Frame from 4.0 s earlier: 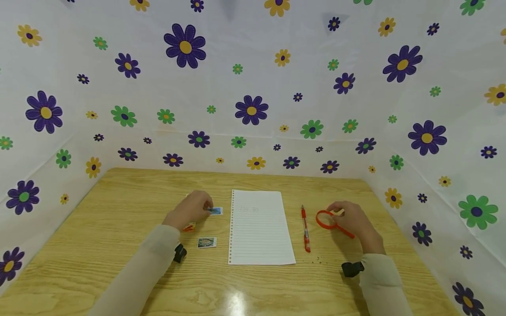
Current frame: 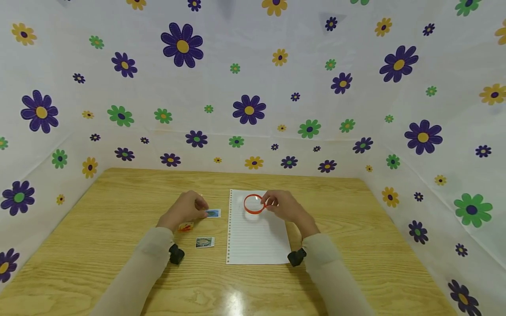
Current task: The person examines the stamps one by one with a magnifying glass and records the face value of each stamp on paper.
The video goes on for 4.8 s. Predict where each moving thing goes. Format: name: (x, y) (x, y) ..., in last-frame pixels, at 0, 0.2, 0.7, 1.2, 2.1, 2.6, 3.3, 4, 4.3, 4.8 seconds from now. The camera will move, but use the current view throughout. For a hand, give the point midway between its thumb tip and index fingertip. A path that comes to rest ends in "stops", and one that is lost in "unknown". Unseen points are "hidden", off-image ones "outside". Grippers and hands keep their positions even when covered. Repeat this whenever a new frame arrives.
red magnifying glass: (263, 206) (258, 205) (248, 206) (239, 208) (233, 210) (233, 211) stops
right hand: (265, 205) (260, 204) (250, 204) (242, 207) (236, 209) (238, 207) (237, 209) stops

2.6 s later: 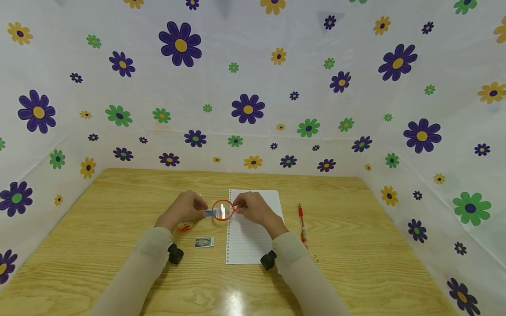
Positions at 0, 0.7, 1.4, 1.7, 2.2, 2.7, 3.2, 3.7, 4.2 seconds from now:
red magnifying glass: (232, 211) (232, 211) (228, 213) (229, 213) (229, 213) (229, 212) (236, 209) (253, 206) (270, 205)
right hand: (237, 207) (237, 208) (235, 210) (234, 210) (234, 211) (235, 210) (241, 208) (257, 205) (275, 205)

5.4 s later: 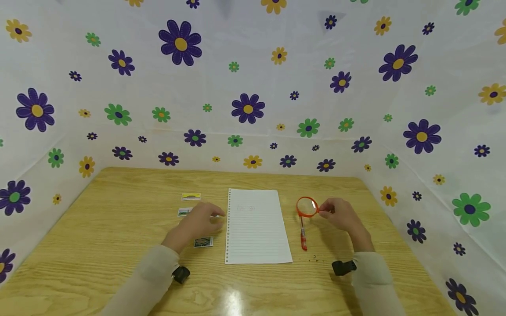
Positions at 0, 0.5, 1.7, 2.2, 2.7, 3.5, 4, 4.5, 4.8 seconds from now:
red magnifying glass: (317, 211) (323, 211) (335, 218) stops
left hand: (227, 219) (233, 230) (231, 234) stops
right hand: (319, 212) (324, 212) (339, 219) (339, 219) (339, 221) (336, 213) (317, 214) (302, 213) (300, 216)

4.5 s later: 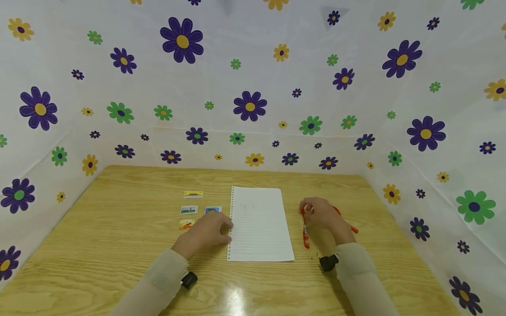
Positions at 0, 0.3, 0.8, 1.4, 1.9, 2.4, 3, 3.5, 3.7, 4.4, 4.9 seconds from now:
red pen: (304, 225) (301, 225) (299, 226) (301, 205) (302, 191) (300, 189) (293, 194) (288, 194) stops
right hand: (304, 211) (302, 214) (300, 215) (300, 205) (296, 199) (289, 196) (276, 200) (272, 201) stops

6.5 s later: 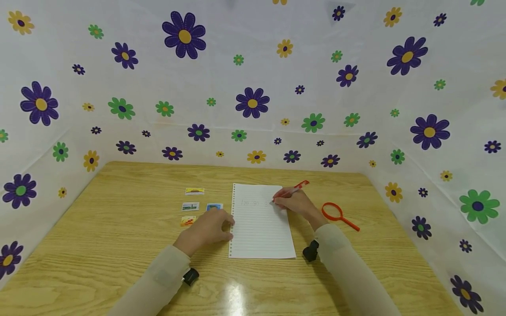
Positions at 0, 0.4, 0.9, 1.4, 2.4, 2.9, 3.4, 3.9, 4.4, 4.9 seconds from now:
red pen: (290, 191) (289, 192) (290, 193) (294, 193) (304, 216) (307, 223) (306, 225) stops
right hand: (275, 198) (274, 198) (274, 198) (281, 197) (300, 203) (305, 206) (303, 208) stops

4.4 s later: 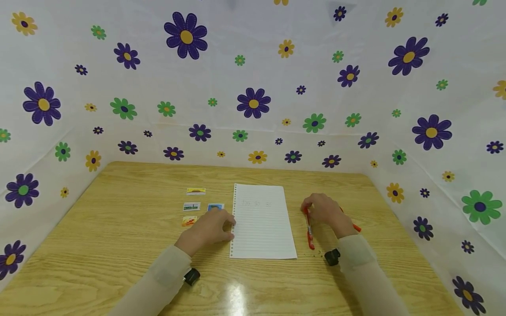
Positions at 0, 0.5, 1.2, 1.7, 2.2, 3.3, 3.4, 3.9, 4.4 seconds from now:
red magnifying glass: (342, 218) (342, 218) (342, 218) (342, 218) (342, 218) (341, 218) (341, 218) (339, 215) (325, 205)
left hand: (237, 229) (236, 230) (237, 230) (233, 218) (197, 197) (191, 204) stops
right hand: (305, 210) (306, 211) (305, 210) (311, 206) (333, 208) (342, 219) (342, 219) (339, 217) (325, 207)

